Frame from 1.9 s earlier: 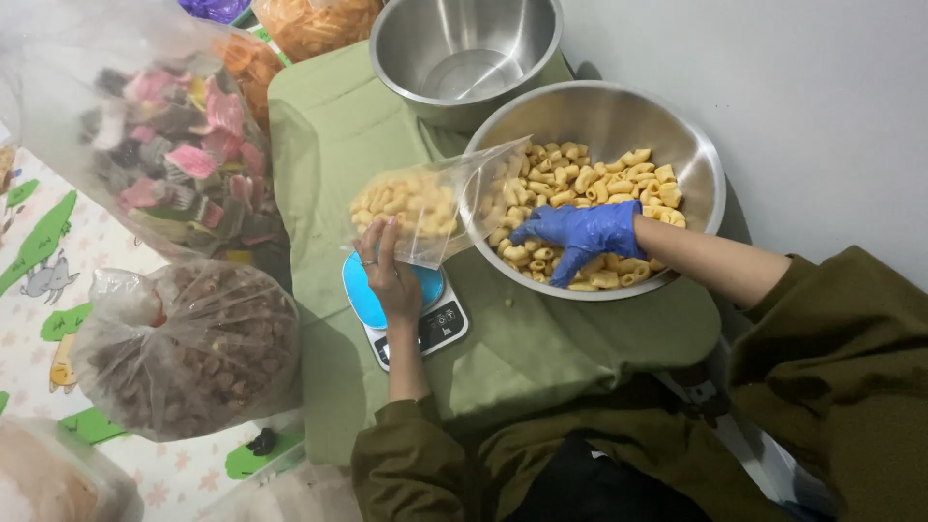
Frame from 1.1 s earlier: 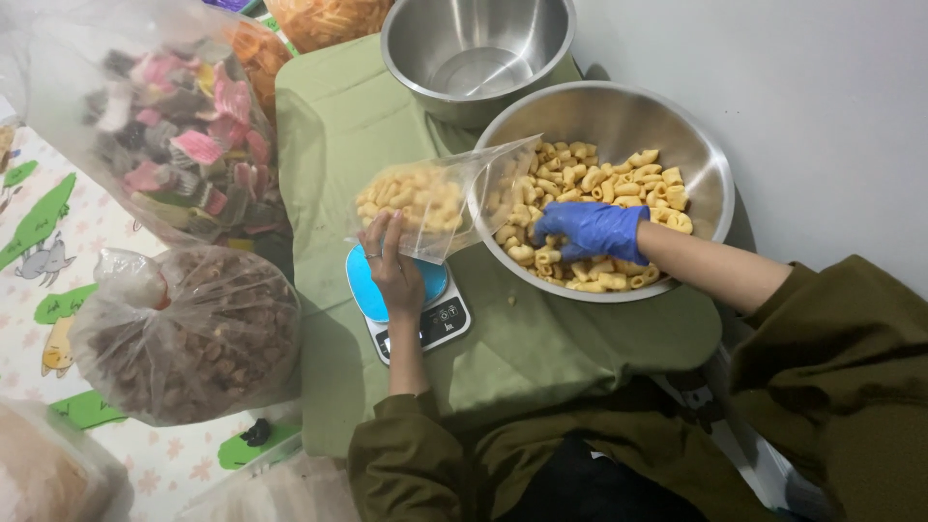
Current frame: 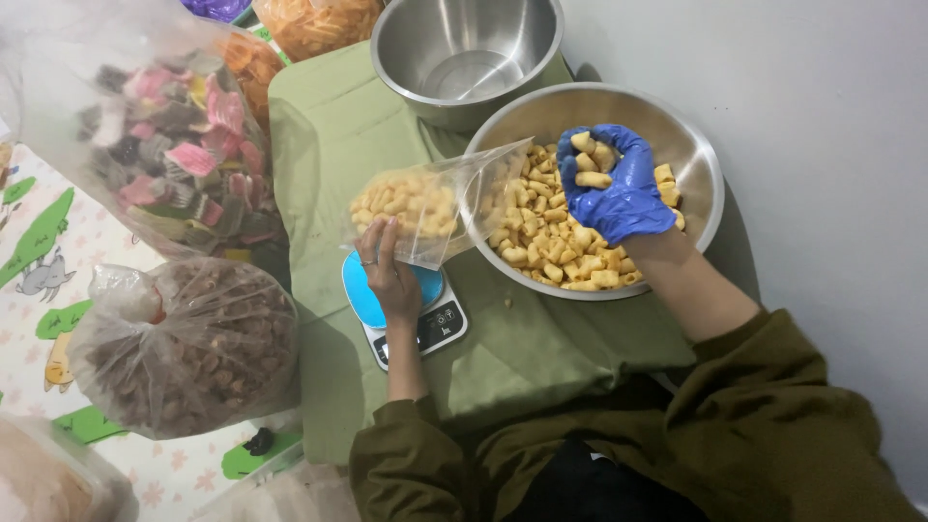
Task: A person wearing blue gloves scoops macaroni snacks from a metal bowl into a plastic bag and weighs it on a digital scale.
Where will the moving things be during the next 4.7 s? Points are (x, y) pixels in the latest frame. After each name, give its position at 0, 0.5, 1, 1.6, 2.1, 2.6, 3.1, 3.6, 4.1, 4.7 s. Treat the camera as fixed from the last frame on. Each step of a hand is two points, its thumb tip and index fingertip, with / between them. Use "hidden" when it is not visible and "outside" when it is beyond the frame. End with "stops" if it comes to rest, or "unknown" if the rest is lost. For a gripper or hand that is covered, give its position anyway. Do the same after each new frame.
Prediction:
handful of yellow macaroni snacks: (592, 160) (596, 165) (571, 171) (529, 171) (507, 191) (462, 214) hidden hidden hidden hidden
small handful of yellow macaroni snacks: hidden hidden hidden hidden hidden hidden hidden (572, 228) (544, 170) (477, 195)
right hand: (593, 130)/(584, 137) (635, 137)/(604, 129) (623, 140)/(594, 150) (556, 131)/(544, 138) (546, 149)/(524, 135) (530, 172)/(517, 132) (597, 256)/(582, 184) (574, 250)/(554, 232) (542, 203)/(534, 186) (510, 219)/(474, 216)

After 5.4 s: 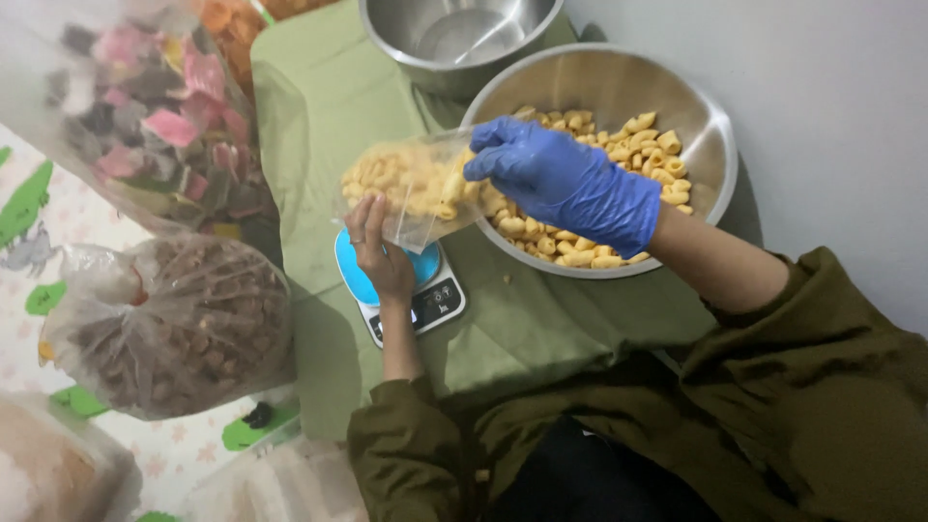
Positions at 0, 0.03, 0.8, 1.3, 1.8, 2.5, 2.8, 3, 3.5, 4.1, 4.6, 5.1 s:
clear plastic bag of macaroni snacks: (415, 180) (416, 182) (439, 118) (453, 122) (429, 166) (430, 169) stops
left hand: (375, 227)/(384, 195) (375, 228)/(385, 196) (385, 168)/(381, 137) (408, 173)/(404, 139) (375, 214)/(386, 182) (374, 216)/(386, 185) stops
right hand: (497, 178)/(475, 177) (500, 179)/(478, 180) (563, 206)/(564, 182) (492, 435)/(480, 436) (492, 465)/(486, 462) (509, 386)/(484, 377) (585, 224)/(567, 205) (595, 260)/(585, 250) (561, 173)/(543, 131) (565, 216)/(530, 183) (548, 185)/(536, 168) (533, 240)/(488, 174)

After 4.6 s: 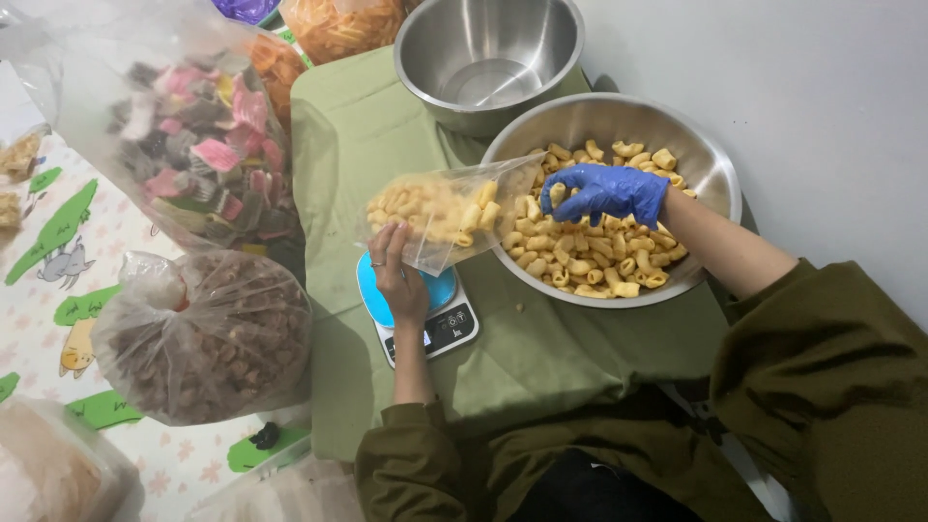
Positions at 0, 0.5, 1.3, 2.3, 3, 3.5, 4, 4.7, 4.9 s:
handful of yellow macaroni snacks: hidden hidden hidden hidden (541, 236) (550, 184) (570, 158) (591, 155) (598, 149)
right hand: (559, 222)/(548, 205) (544, 274)/(503, 210) (546, 276)/(507, 217) (549, 279)/(509, 236) (545, 268)/(520, 238) (535, 203)/(527, 183) (558, 125)/(551, 131) (582, 119)/(577, 125) (601, 106)/(590, 116)

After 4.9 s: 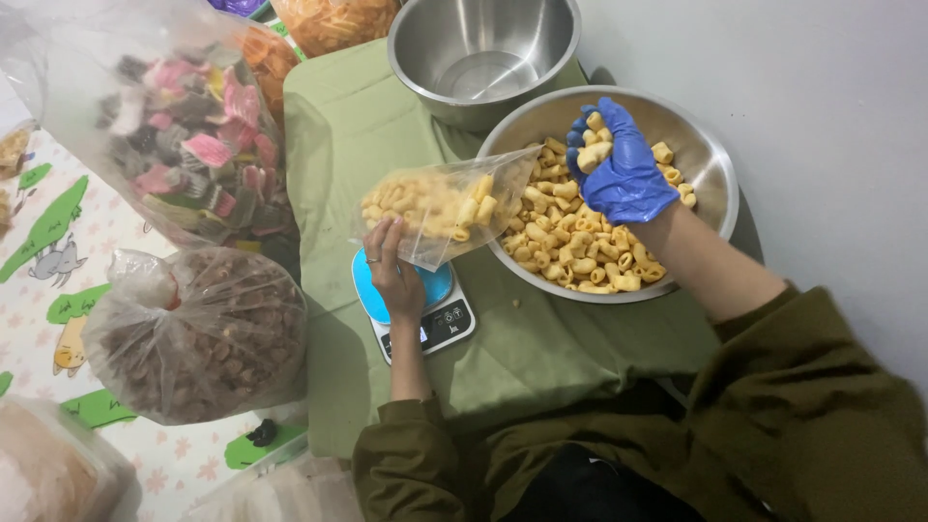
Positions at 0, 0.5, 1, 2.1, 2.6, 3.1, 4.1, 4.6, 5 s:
clear plastic bag of macaroni snacks: (444, 203) (441, 203) (433, 209) (434, 210) (433, 210) (443, 208) (411, 209) (433, 209) (441, 210)
handful of yellow macaroni snacks: (594, 142) (556, 159) (512, 200) (507, 209) (501, 203) (476, 205) hidden hidden hidden
right hand: (596, 98)/(586, 109) (602, 108)/(578, 114) (479, 164)/(487, 164) (483, 177)/(478, 184) (478, 175)/(481, 183) (529, 156)/(536, 125) (441, 207)/(436, 143) (474, 208)/(459, 145) (486, 190)/(506, 126)

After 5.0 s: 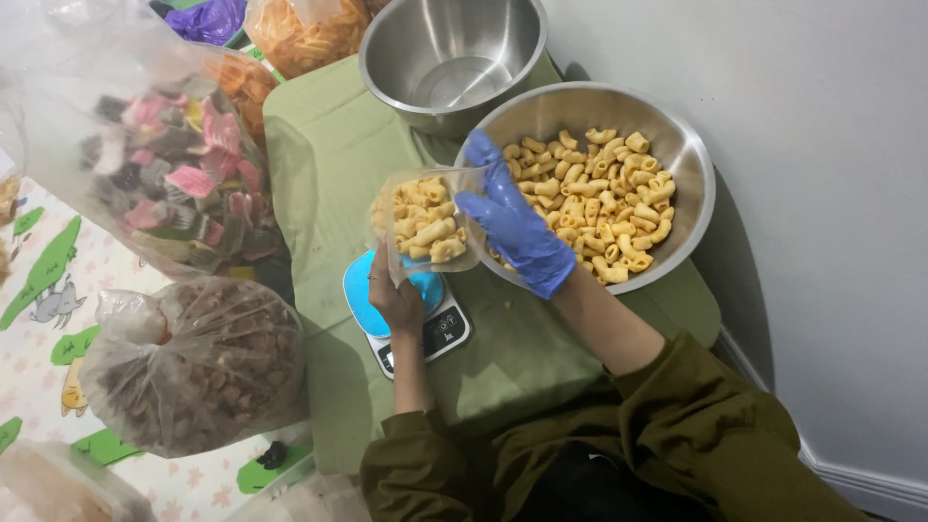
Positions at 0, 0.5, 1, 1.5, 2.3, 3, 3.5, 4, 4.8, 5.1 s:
handful of yellow macaroni snacks: hidden hidden hidden (538, 242) (524, 203) (548, 141) (555, 143) (532, 150) (437, 217) (441, 225)
right hand: (465, 197)/(480, 132) (573, 217)/(544, 204) (547, 253)/(514, 199) (574, 281)/(513, 239) (525, 223)/(511, 203) (540, 135)/(525, 118) (563, 101)/(538, 118) (498, 135)/(497, 140) (422, 244)/(414, 214) (466, 206)/(468, 177)

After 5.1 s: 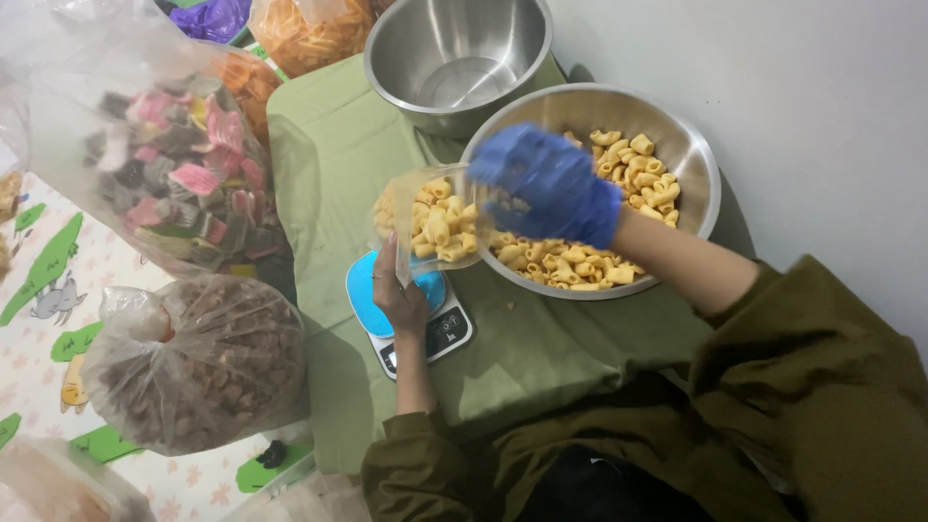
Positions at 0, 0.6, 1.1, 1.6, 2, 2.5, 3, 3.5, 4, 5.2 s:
handful of yellow macaroni snacks: hidden hidden hidden hidden hidden hidden hidden (561, 208) (545, 161) (565, 149)
right hand: (476, 203)/(479, 174) (574, 228)/(574, 169) (572, 234)/(560, 183) (566, 220)/(560, 145) (568, 224)/(560, 172) (569, 243)/(551, 195) (571, 245)/(553, 199) (571, 242)/(547, 207) (538, 187)/(526, 157) (552, 109)/(556, 131)

